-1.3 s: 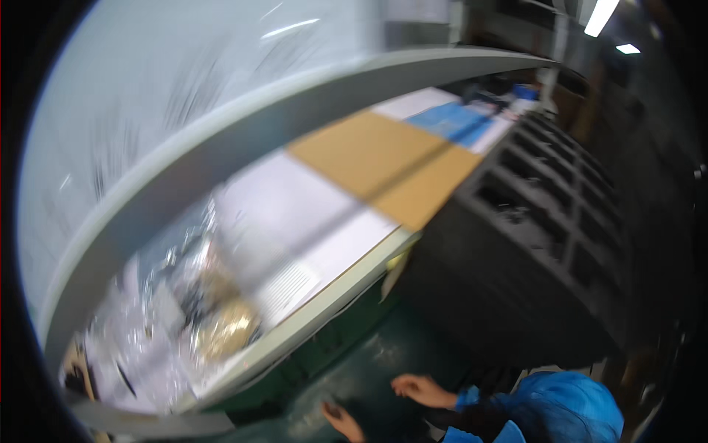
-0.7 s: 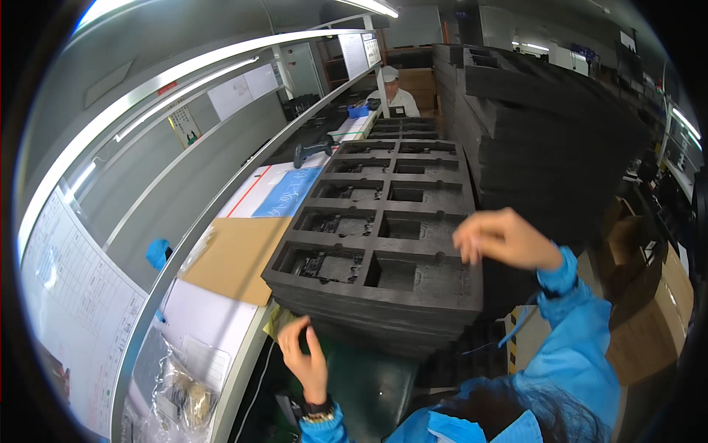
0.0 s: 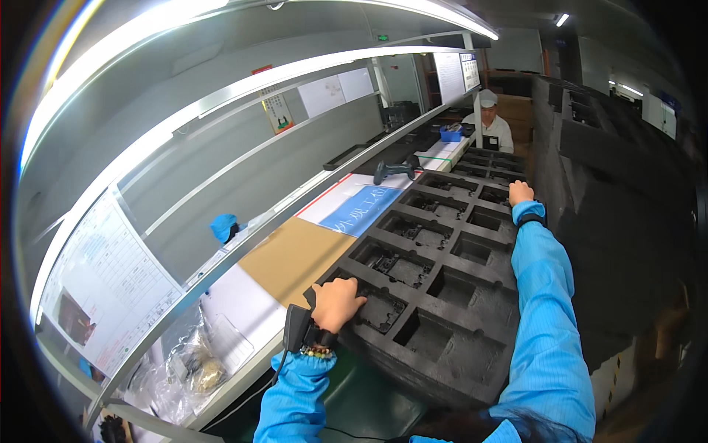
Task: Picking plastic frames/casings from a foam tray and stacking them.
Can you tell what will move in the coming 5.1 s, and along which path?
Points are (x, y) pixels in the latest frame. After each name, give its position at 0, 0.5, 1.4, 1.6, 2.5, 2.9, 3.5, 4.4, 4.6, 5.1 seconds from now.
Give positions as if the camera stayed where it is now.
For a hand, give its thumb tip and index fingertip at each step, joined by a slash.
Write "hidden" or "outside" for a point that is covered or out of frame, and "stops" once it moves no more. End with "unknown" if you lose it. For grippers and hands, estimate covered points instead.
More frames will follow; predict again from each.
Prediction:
black plastic casing with ribbon cable: (375, 310) (378, 308) (388, 303) (396, 317) (307, 421) outside outside outside outside outside
black plastic casing with ribbon cable: (496, 195) (492, 190) (490, 186) (482, 176) (362, 434) outside outside (330, 442) stops
left hand: (363, 300)/(350, 292) (360, 297)/(350, 288) (382, 307)/(374, 283) (383, 309)/(379, 288) (324, 434)/(313, 411) outside outside outside outside outside
right hand: (513, 192)/(512, 190) (503, 182)/(504, 184) (495, 179)/(505, 180) (478, 160)/(487, 161) (405, 430)/(390, 427) (366, 441)/(355, 432) outside/(343, 438) outside/(353, 424) outside/(347, 429) outside/(350, 423)

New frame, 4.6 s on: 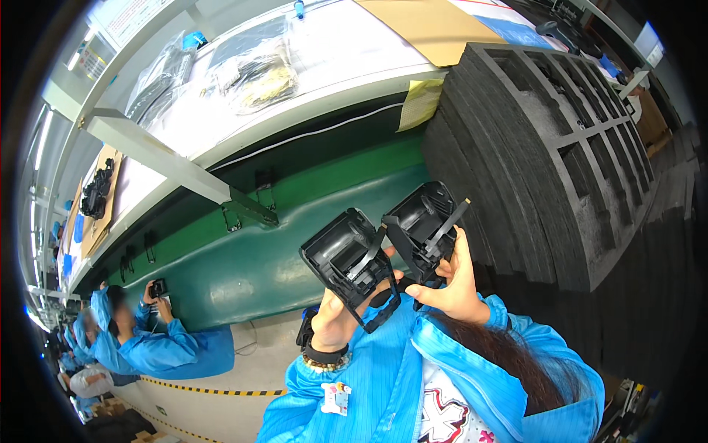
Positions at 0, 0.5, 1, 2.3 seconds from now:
black plastic casing with ribbon cable: (351, 266) (358, 275) (382, 285) (368, 268)
black plastic casing with ribbon cable: (425, 233) (439, 227) (473, 289) (433, 232)
left hand: (335, 297)/(368, 244) (323, 286)/(374, 245) (345, 294)/(402, 260) (359, 270)/(373, 246)
right hand: (408, 290)/(432, 224) (439, 262)/(439, 218) (490, 249)/(414, 242) (451, 232)/(434, 237)

